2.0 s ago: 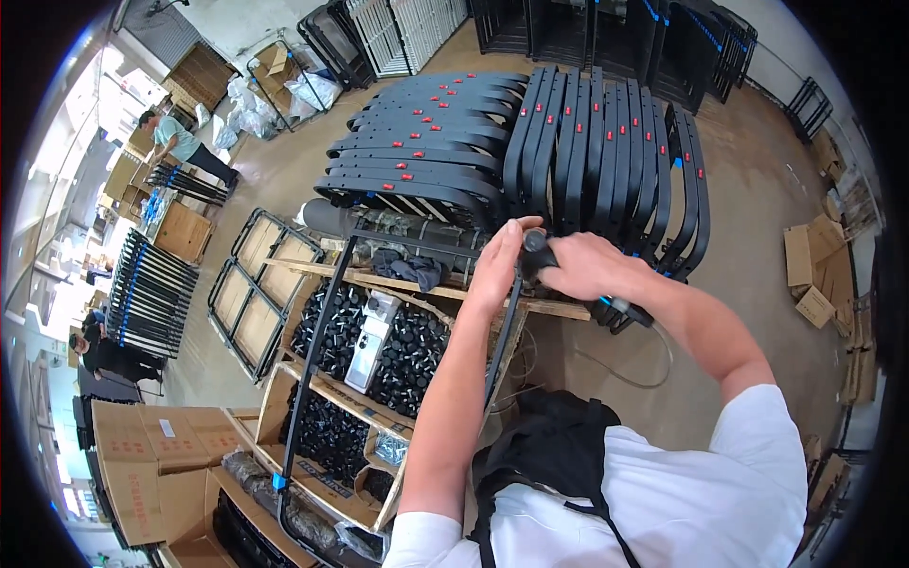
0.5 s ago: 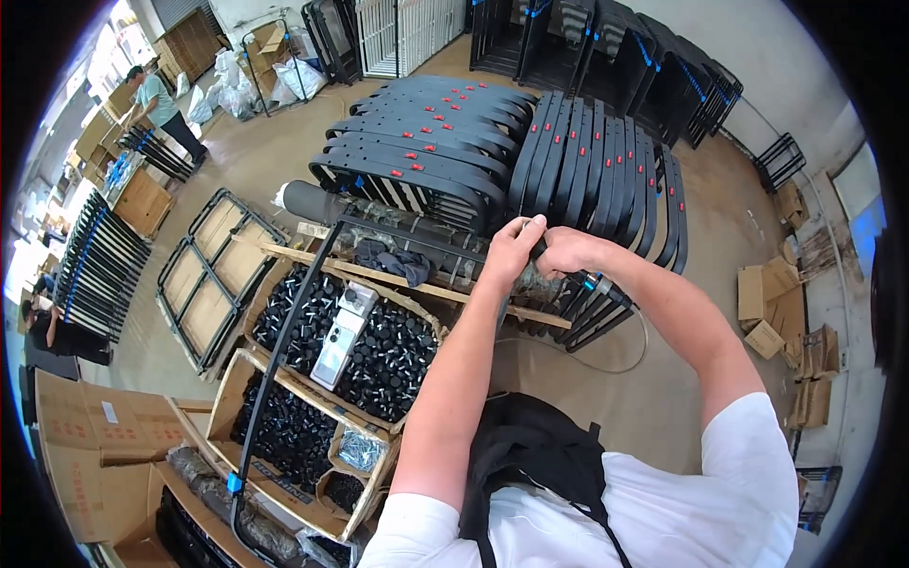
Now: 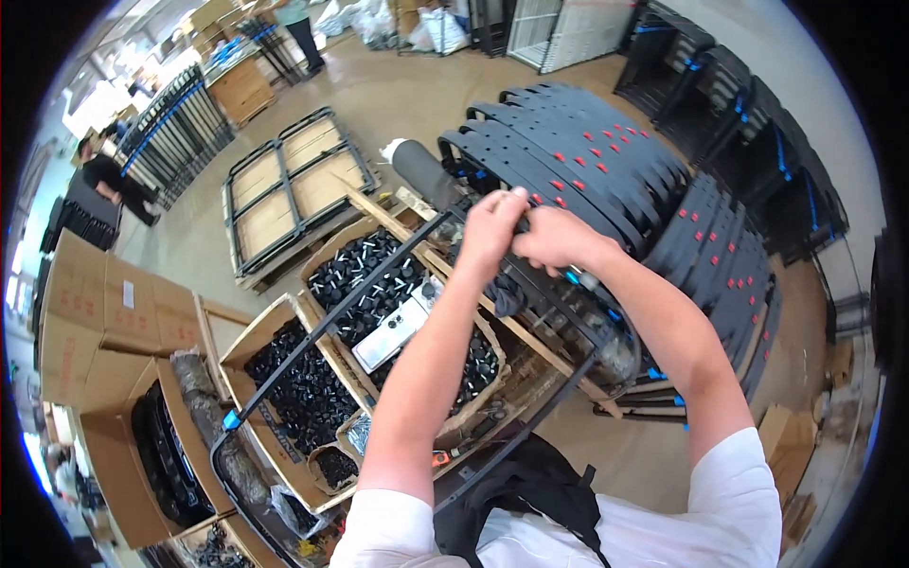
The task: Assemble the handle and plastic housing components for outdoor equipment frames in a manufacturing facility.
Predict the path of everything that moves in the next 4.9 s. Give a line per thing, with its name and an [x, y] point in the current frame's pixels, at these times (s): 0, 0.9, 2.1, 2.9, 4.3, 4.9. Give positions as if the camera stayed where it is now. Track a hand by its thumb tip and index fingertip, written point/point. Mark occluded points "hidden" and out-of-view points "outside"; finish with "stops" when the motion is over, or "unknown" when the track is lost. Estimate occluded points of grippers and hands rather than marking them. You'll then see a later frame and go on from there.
black pneumatic drill: [523, 224] [447, 175] [291, 304] [291, 316] [390, 442] [462, 511]
left hand: [524, 192]/[528, 209] [441, 149]/[452, 164] [274, 274]/[289, 283] [276, 292]/[292, 298] [381, 416]/[393, 413] [454, 498]/[459, 493]
right hand: [526, 250]/[540, 257] [455, 194]/[470, 203] [302, 319]/[324, 320] [298, 333]/[320, 337] [402, 463]/[430, 461] [477, 526]/[493, 512]

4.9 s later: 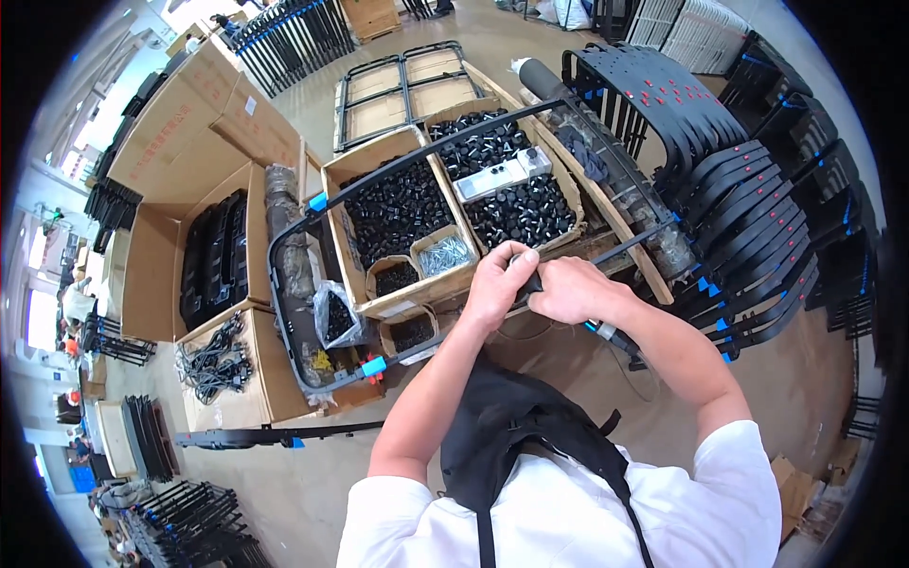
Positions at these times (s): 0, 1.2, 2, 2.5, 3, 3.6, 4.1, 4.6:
black pneumatic drill: [531, 281] [530, 273] [367, 284] [353, 256] [352, 256] [348, 251] stops
left hand: [532, 254]/[535, 260] [335, 382]/[359, 374] [350, 268]/[376, 275] [345, 239]/[352, 256] [343, 238]/[350, 255] [342, 233]/[337, 251] stops
right hand: [542, 301]/[557, 302] [546, 302]/[546, 291] [393, 300]/[369, 272] [366, 270]/[354, 240] [364, 269]/[354, 237] [363, 265]/[351, 227] [360, 261]/[350, 238] [361, 266]/[352, 249]

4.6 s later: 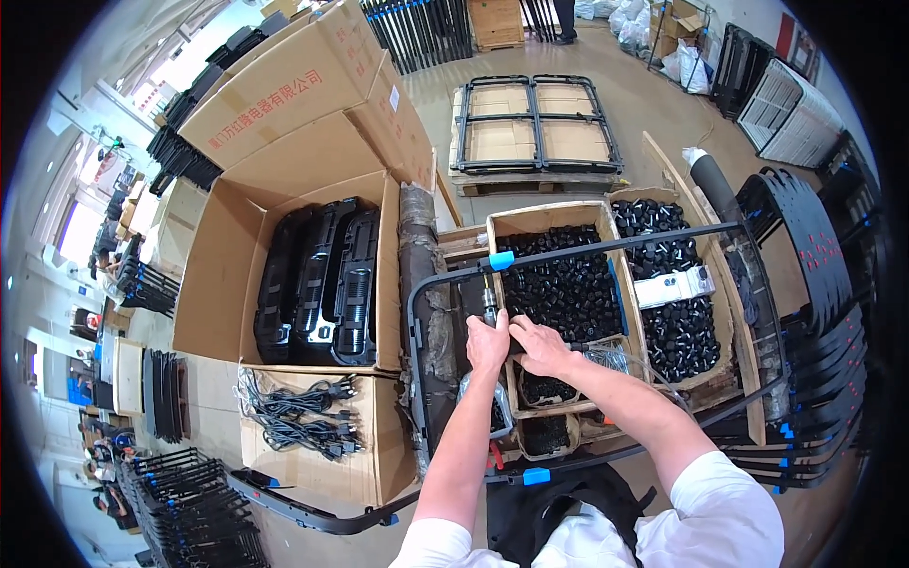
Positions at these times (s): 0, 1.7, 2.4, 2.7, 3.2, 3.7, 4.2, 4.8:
black pneumatic drill: [503, 334] [518, 333] [519, 326] [519, 327] [521, 331] [523, 335] [537, 381] [561, 522]
left hand: [504, 312]/[480, 323] [522, 313]/[497, 325] [518, 306]/[496, 322] [522, 303]/[496, 317] [525, 309]/[498, 321] [525, 313]/[500, 325] [532, 355]/[530, 361] [563, 509]/[557, 513]
right hand: [520, 357]/[515, 334] [537, 358]/[536, 319] [537, 350]/[535, 303] [536, 348]/[529, 318] [538, 353]/[530, 327] [537, 357]/[531, 331] [557, 409]/[552, 377] [574, 541]/[570, 519]

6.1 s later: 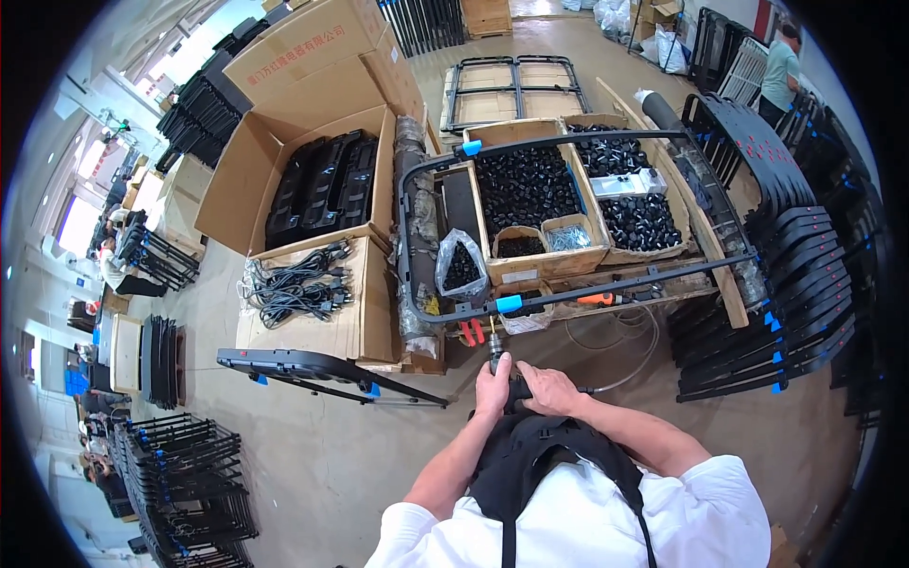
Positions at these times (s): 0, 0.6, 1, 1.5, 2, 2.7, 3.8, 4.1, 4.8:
black pneumatic drill: [511, 378] [509, 371] [508, 372] [507, 379] [524, 383] [525, 375] [523, 367] [524, 372] [535, 384]
left hand: [505, 356]/[506, 367] [503, 347]/[503, 359] [503, 346]/[501, 357] [503, 353]/[501, 363] [520, 355]/[520, 369] [521, 350]/[516, 362] [520, 342]/[509, 352] [518, 345]/[512, 355] [535, 365]/[532, 375]
right hand: [525, 403]/[522, 364] [523, 396]/[521, 350] [523, 395]/[518, 373] [522, 400]/[520, 379] [539, 404]/[537, 374] [537, 401]/[539, 359] [539, 387]/[534, 369] [540, 392]/[534, 371] [553, 407]/[546, 378]

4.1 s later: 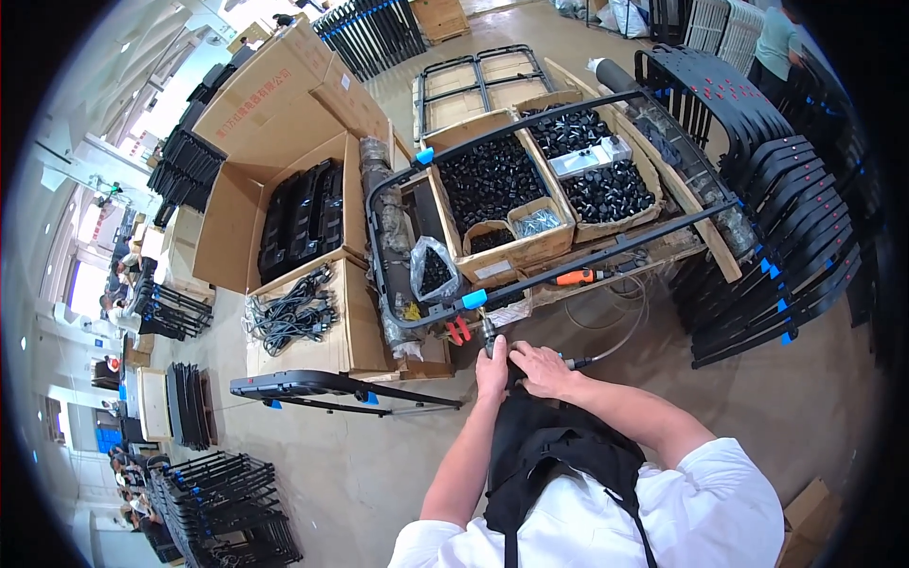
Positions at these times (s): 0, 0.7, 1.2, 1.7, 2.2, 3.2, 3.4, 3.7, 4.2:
black pneumatic drill: [508, 364] [519, 372] [638, 299] [661, 245] stops
black threaded knob foot: hidden hidden hidden [585, 205] [589, 210] [623, 96] stops
black threaded knob foot: hidden hidden hidden hidden hidden [649, 194] [679, 191] [717, 206] [731, 215]
left hand: [499, 338]/[499, 349] [519, 355]/[521, 365] [597, 299]/[597, 299] [593, 215]/[589, 207] [599, 210]/[592, 207] [628, 98]/[624, 93] [629, 100]/[630, 94] stops
right hand: [528, 381]/[518, 361] [542, 394]/[530, 366] [638, 334]/[648, 306] [658, 269]/[665, 250] [661, 258]/[658, 263] [650, 201]/[646, 194] [679, 195]/[675, 187] [716, 213]/[719, 203] [730, 222]/[733, 214]

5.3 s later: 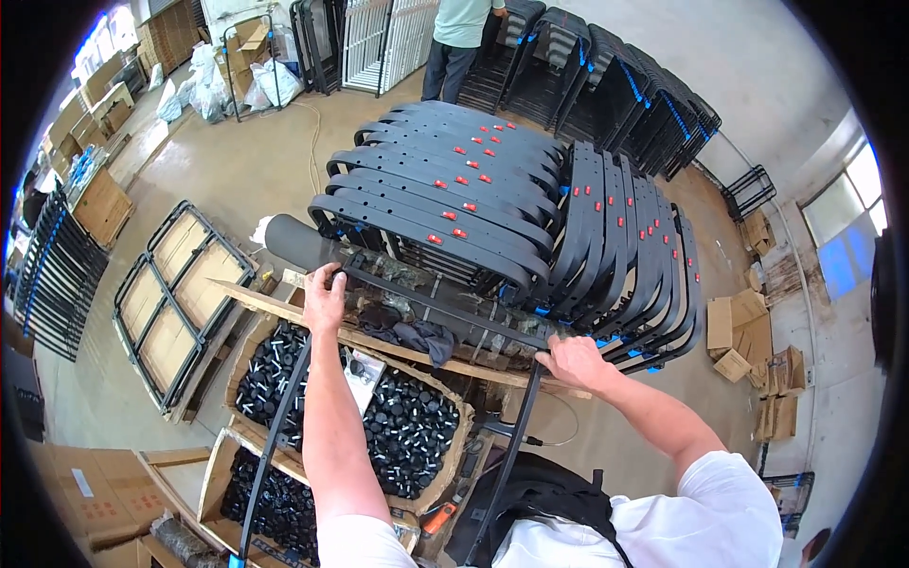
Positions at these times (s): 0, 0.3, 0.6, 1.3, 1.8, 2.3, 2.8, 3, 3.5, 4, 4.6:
left hand: [338, 277]/[334, 267] [332, 281]/[329, 270] [339, 280]/[336, 268] [344, 277]/[332, 268] [355, 275]/[314, 261] [301, 269]/[273, 261] [339, 273]/[317, 284] [349, 273]/[334, 274] [269, 331]/[268, 321] [289, 349]/[282, 332] [285, 347]/[280, 336]
right hand: [547, 361]/[558, 344] [543, 375]/[555, 359] [563, 373]/[568, 364] [560, 362]/[561, 356] [537, 355]/[559, 358] [537, 352]/[559, 358] [539, 356]/[560, 357] [537, 358]/[556, 354] [542, 358]/[559, 353] stops

